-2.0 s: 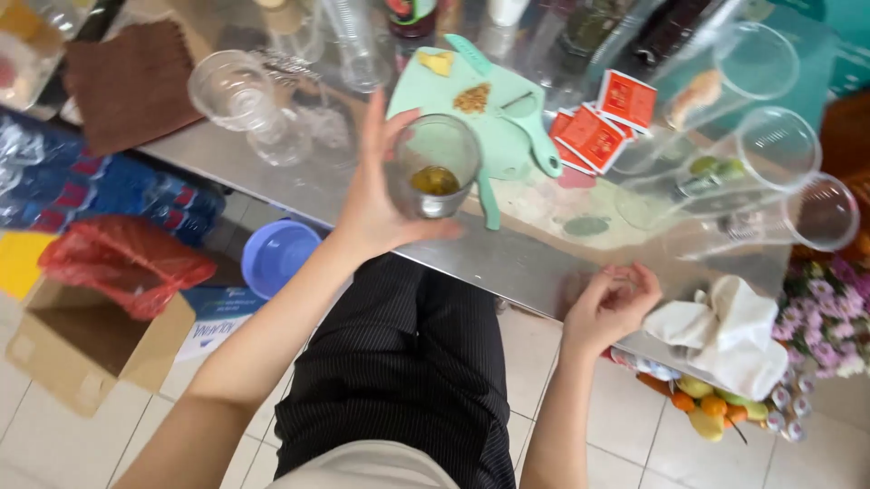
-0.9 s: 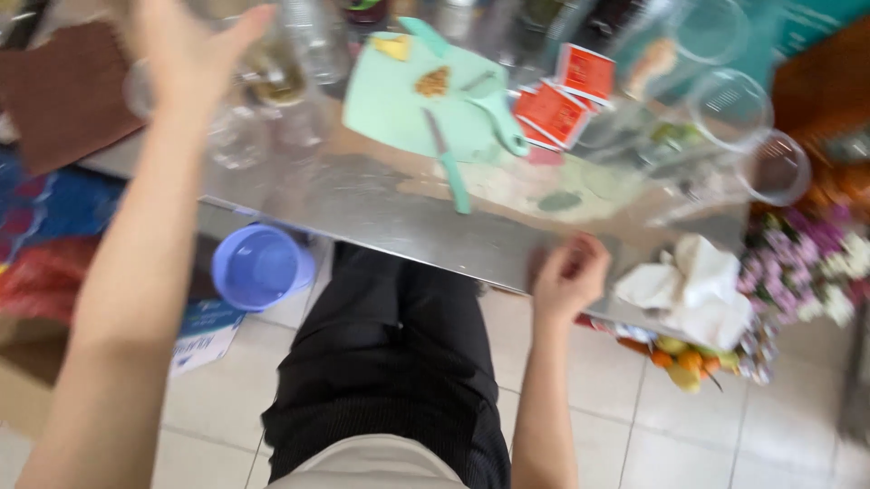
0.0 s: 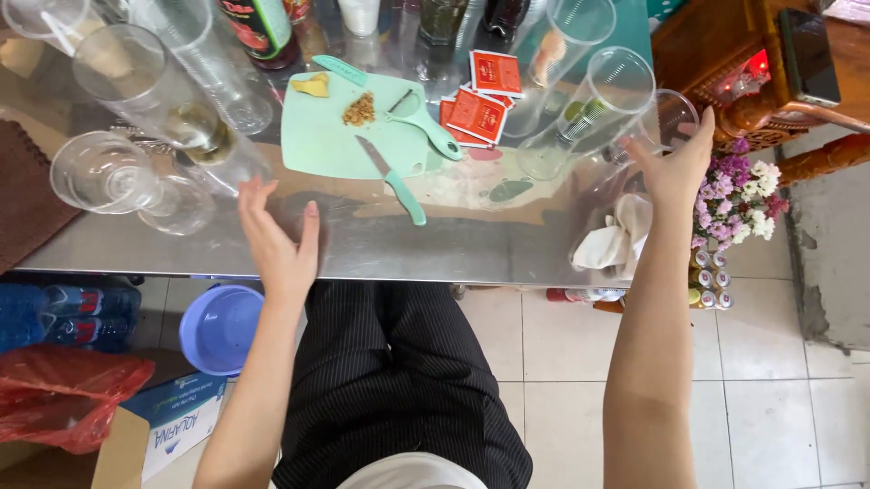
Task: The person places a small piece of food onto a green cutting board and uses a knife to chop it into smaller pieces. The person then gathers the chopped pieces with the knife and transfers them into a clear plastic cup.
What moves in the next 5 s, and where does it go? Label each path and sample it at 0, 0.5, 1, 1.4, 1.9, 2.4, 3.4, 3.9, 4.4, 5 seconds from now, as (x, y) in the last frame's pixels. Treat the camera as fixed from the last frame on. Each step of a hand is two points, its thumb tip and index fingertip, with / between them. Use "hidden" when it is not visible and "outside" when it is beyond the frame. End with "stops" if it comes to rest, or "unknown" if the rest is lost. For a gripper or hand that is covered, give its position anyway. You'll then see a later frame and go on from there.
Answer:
clear plastic cup with dried fruit: (646, 143) (597, 178) (522, 212) (527, 217) (524, 215) (519, 213) (523, 211) (535, 192) (535, 195) (521, 198)
small knife with mint-green handle: (391, 179) (391, 179) (391, 179) (391, 179) (391, 179) (391, 179) (391, 179) (391, 179) (394, 175) (465, 191)
left hand: (310, 207)/(277, 187) (316, 209)/(285, 192) (454, 242)/(454, 227) (525, 229)/(527, 222) (415, 235)/(419, 223) (447, 229)/(445, 211) (525, 215)/(522, 214) (485, 209)/(491, 190) (406, 226)/(431, 219) (461, 205)/(462, 196)
right hand: (625, 136)/(713, 109) (552, 179)/(646, 149) (495, 219)/(563, 205) (501, 224)/(564, 208) (500, 221)/(568, 203) (495, 221)/(563, 202) (514, 222)/(559, 202) (513, 217)/(574, 191) (514, 218)/(572, 194) (506, 222)/(561, 195)

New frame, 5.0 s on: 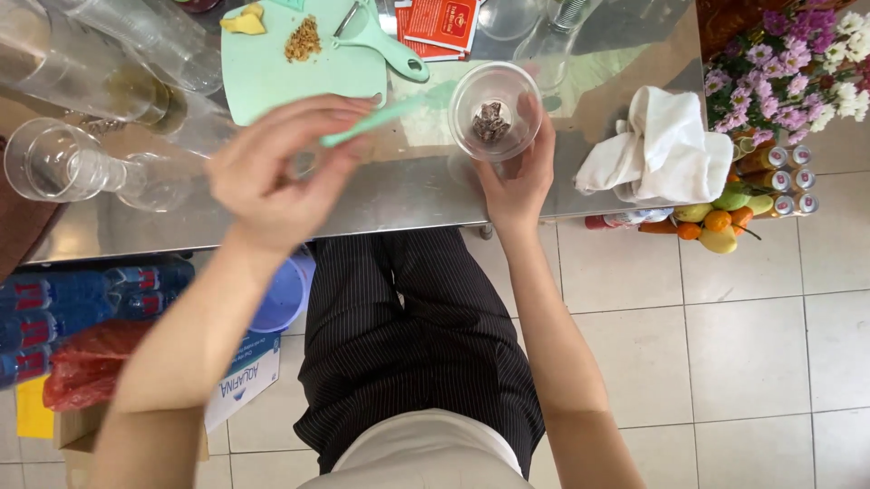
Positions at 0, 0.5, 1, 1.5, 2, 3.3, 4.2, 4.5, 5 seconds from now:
clear plastic cup with dried fruit: (493, 114) (485, 119) (484, 83) (488, 82) (481, 88) (472, 102) stops
small knife with mint-green handle: (387, 115) (473, 111) (476, 118) (481, 94) (446, 68) (469, 100) (470, 101) (457, 93) (463, 93)
left hand: (364, 135)/(358, 122) (461, 120)/(475, 105) (470, 117)/(488, 105) (478, 98)/(494, 79) (435, 72)/(439, 48) (453, 105)/(469, 91) (454, 109)/(473, 92) (442, 101)/(454, 83) (451, 98)/(462, 82)
right hand: (475, 147)/(533, 101) (468, 149)/(517, 103) (477, 139)/(523, 102) (460, 115)/(527, 52) (449, 122)/(524, 58) (447, 128)/(508, 73) (449, 130)/(507, 72) (446, 130)/(503, 75) (446, 129)/(500, 78)

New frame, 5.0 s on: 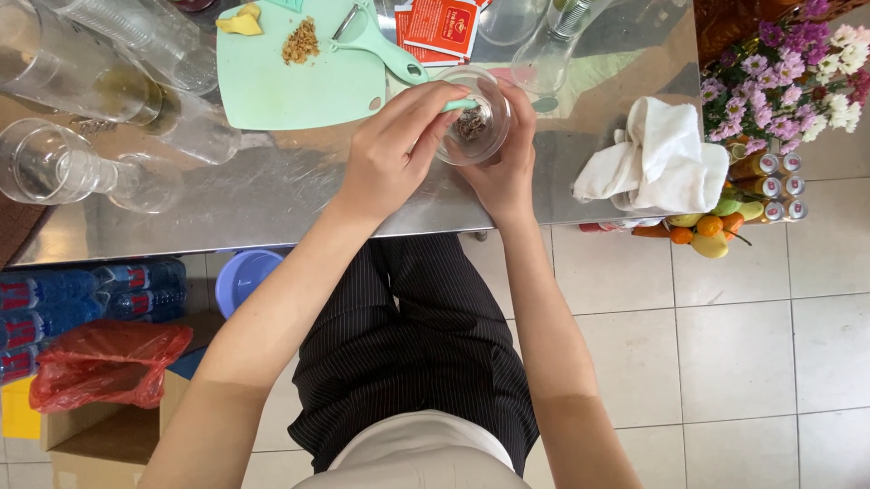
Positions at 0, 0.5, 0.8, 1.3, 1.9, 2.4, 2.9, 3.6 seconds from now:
clear plastic cup with dried fruit: (470, 118) (469, 118) (470, 120) (473, 119) (471, 117) (542, 89) (609, 54) (528, 80)
small knife with mint-green handle: (465, 105) (466, 103) (467, 98) (474, 94) (463, 91) (250, 63) (234, 121) (287, 143)
small brown dried fruit piece: hidden hidden hidden hidden hidden (358, 52) (255, 62) (265, 83)
left hand: (453, 111)/(465, 95) (455, 109)/(468, 94) (456, 104)/(470, 83) (466, 98)/(486, 76) (456, 98)/(466, 74) (196, 80)/(163, 57) (237, 160)/(226, 159) (314, 200)/(301, 192)
right hand: (447, 138)/(502, 89) (447, 139)/(500, 90) (445, 140)/(498, 90) (447, 135)/(504, 85) (447, 138)/(506, 83) (500, 103)/(592, 68) (565, 66)/(681, 39) (300, 149)/(302, 143)

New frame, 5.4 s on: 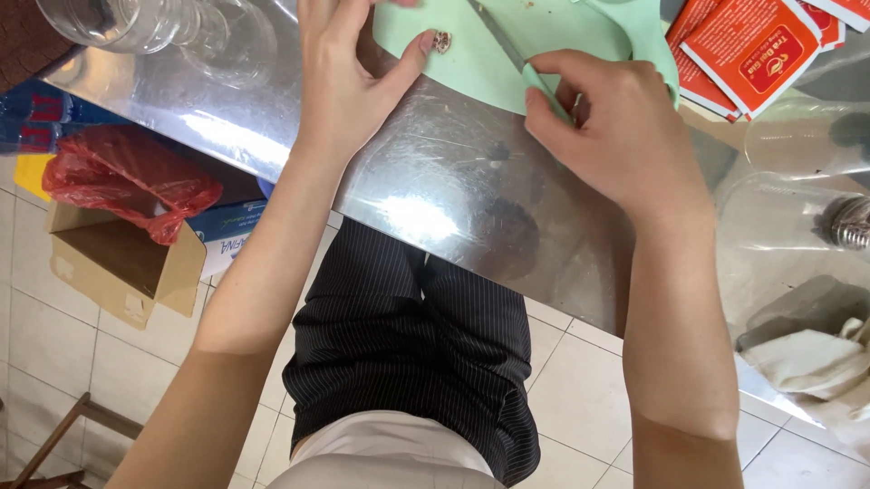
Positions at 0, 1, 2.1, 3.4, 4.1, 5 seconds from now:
small knife with mint-green handle: (525, 71) (475, 53) (456, 68) (469, 61) (453, 70) (465, 66)
small brown dried fruit piece: (442, 41) (437, 28) stops
left hand: (428, 29)/(404, 1) (434, 30)/(422, 21) stops
right hand: (536, 99)/(532, 79) (505, 115)/(491, 53) (503, 136)/(463, 82) (488, 140)/(476, 82) (488, 140)/(461, 81) (479, 142)/(469, 88)

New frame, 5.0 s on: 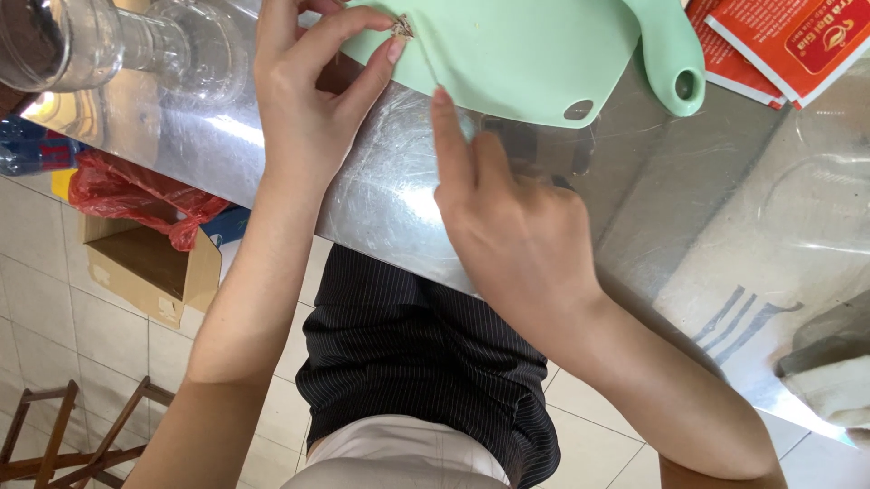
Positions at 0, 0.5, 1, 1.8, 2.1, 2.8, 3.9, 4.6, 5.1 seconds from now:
small knife with mint-green handle: (435, 75) (418, 72) (426, 88) (417, 69) (423, 76) (421, 63) (427, 57) (424, 80) (449, 55)
right hand: (461, 160)/(441, 101) (489, 148)/(425, 87) (486, 164)/(430, 107) (495, 144)/(421, 82) (490, 152)/(428, 91) (480, 141)/(430, 81) (473, 134)/(440, 75) (484, 155)/(432, 98) (490, 148)/(458, 83)

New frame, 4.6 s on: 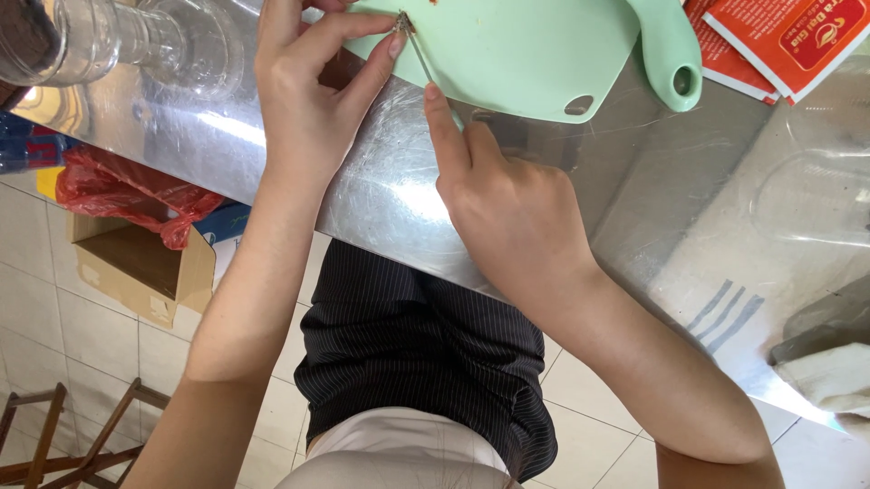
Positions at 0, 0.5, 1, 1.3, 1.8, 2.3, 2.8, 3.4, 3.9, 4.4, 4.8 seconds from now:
small knife with mint-green handle: (427, 75) (454, 50) (422, 54) (428, 65) (442, 75) (424, 50) (432, 72) (436, 45) (419, 52) (432, 77) (422, 53)
right hand: (487, 149)/(435, 93) (493, 142)/(462, 77) (484, 130)/(434, 74) (484, 139)/(437, 82) (495, 156)/(460, 91) (484, 126)/(436, 70) (503, 147)/(441, 92) (493, 133)/(452, 71) (477, 125)/(430, 70) (500, 160)/(443, 97) (479, 128)/(435, 68)

